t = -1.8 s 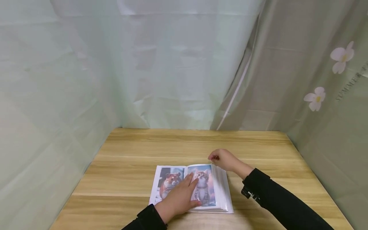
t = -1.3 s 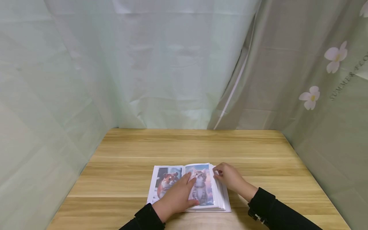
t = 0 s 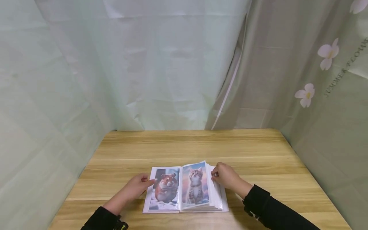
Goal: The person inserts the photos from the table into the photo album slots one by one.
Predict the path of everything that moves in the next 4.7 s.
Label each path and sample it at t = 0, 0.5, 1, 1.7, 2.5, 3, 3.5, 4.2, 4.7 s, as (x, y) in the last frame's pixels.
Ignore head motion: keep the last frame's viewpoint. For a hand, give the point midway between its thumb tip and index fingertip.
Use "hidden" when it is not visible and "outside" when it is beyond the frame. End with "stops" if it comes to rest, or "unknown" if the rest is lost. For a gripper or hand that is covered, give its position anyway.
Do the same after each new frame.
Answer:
white photo album: (186, 189) (185, 189) (187, 187) (200, 188) (201, 187) (202, 187) (204, 187) (203, 186) hidden
left hand: (146, 181) (144, 182) (149, 179) (175, 178) (194, 196) (196, 201) (199, 202) (191, 199) unknown

